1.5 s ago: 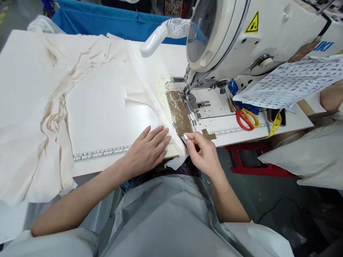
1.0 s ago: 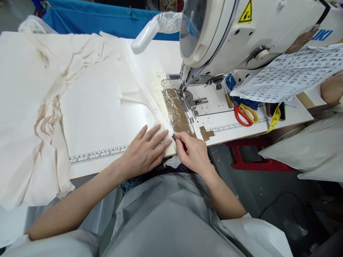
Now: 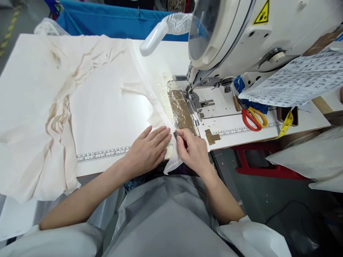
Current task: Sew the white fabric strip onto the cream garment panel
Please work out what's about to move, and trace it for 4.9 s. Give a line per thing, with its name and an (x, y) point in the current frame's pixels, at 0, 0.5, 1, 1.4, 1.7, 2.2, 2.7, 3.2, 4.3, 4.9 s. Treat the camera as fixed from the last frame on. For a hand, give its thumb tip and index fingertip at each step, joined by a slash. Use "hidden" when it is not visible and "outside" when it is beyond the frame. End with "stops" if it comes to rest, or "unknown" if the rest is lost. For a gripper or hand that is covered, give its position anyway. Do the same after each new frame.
small metal blade: (176, 134) (176, 138) (178, 140) (178, 140) (185, 149) (178, 136) (176, 135) (181, 140) (179, 135) (177, 134)
left hand: (166, 149)/(173, 137) (167, 149)/(172, 139) (166, 154)/(176, 144) (166, 154)/(177, 145) (167, 154)/(176, 145) (166, 151)/(174, 140) (167, 152)/(173, 140) (166, 154)/(175, 144) (170, 150)/(178, 140) (168, 149)/(177, 141)
right hand: (180, 137)/(175, 134) (180, 140)/(176, 142) (183, 143)/(178, 142) (182, 142)/(177, 143) (189, 151)/(184, 152) (182, 139)/(176, 137) (180, 139)/(176, 140) (185, 142)/(181, 140) (183, 138)/(179, 138) (182, 138)/(178, 138)

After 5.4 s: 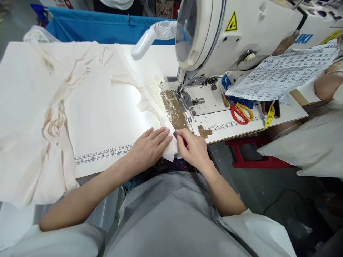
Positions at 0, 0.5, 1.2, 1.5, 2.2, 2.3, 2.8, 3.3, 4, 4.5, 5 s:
cream garment panel with white strip: (147, 99) (147, 98) (131, 95) (130, 96) (135, 99) (135, 98) (135, 99) (133, 99) (134, 105) (135, 104) (138, 104)
small metal blade: (175, 134) (178, 138) (166, 132) (161, 130) (171, 135) (169, 135) (165, 136) (170, 141) (163, 132) (171, 139) (170, 138)
left hand: (163, 147)/(172, 138) (164, 147)/(172, 138) (151, 144)/(158, 134) (154, 147)/(158, 135) (153, 148)/(160, 137) (153, 148)/(160, 138) (157, 152)/(163, 141) (155, 148)/(159, 137) (156, 148)/(162, 137) (155, 147)/(162, 138) (161, 154)/(167, 142)
right hand: (179, 136)/(175, 135) (181, 140)/(177, 141) (170, 135)/(165, 131) (164, 132)/(160, 128) (173, 139)/(170, 137) (172, 138)/(168, 135) (168, 139)/(163, 137) (174, 144)/(168, 143) (167, 134)/(162, 133) (176, 141)/(171, 142) (175, 139)/(170, 139)

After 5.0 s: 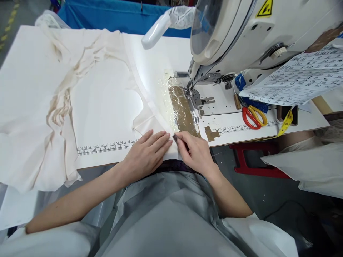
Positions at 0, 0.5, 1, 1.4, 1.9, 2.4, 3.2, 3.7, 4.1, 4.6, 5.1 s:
small metal blade: (175, 137) (178, 141) (177, 136) (172, 135) (180, 141) (176, 137) (179, 140) (178, 141) (184, 144) (180, 142) (184, 145)
left hand: (164, 153)/(171, 141) (164, 152)/(171, 142) (164, 151)/(172, 139) (163, 152)/(171, 141) (163, 154)/(172, 142) (164, 156)/(173, 144) (166, 157)/(177, 146) (168, 157)/(176, 145) (168, 158)/(176, 147) stops
right hand: (180, 139)/(174, 138) (182, 144)/(178, 146) (180, 138)/(175, 137) (177, 137)/(172, 135) (186, 143)/(180, 143) (179, 139)/(175, 138) (184, 143)/(178, 142) (183, 144)/(177, 143) (188, 145)/(182, 145) (184, 144)/(178, 143) (187, 147)/(182, 146)

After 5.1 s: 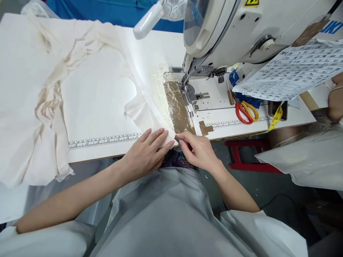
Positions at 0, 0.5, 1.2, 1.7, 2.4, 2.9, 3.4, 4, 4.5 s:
cream garment panel with white strip: (139, 91) (139, 89) (139, 88) (138, 85) (140, 87) (142, 95) (149, 104) (146, 111) (148, 113)
small metal blade: (176, 137) (179, 140) (177, 139) (175, 137) (175, 135) (188, 126) (222, 84) stops
left hand: (162, 154)/(172, 142) (162, 153)/(173, 142) (162, 152)/(173, 142) (163, 154)/(174, 143) (162, 151)/(175, 143) (166, 149)/(174, 143) (169, 153)/(177, 155) (130, 174)/(141, 174) (162, 154)/(164, 150)
right hand: (181, 140)/(176, 140) (184, 143)/(179, 145) (183, 142)/(180, 145) (181, 140)/(176, 142) (183, 140)/(177, 139) (196, 131)/(192, 131) (203, 135)/(193, 130) (193, 163)/(188, 169) (187, 186)/(185, 189)

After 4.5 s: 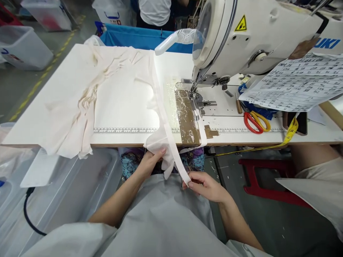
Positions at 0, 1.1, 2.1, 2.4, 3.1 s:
cream garment panel with white strip: (159, 111) (159, 118) (156, 115) (157, 115) (157, 120)
left hand: (166, 148)/(169, 147) (158, 167)/(155, 177) (166, 165)/(164, 162) (168, 161)/(160, 169) (157, 193)/(152, 201)
right hand: (186, 181)/(184, 187) (170, 157)/(168, 160) (173, 164)/(176, 173) (178, 160)/(182, 169) (164, 159)/(159, 153)

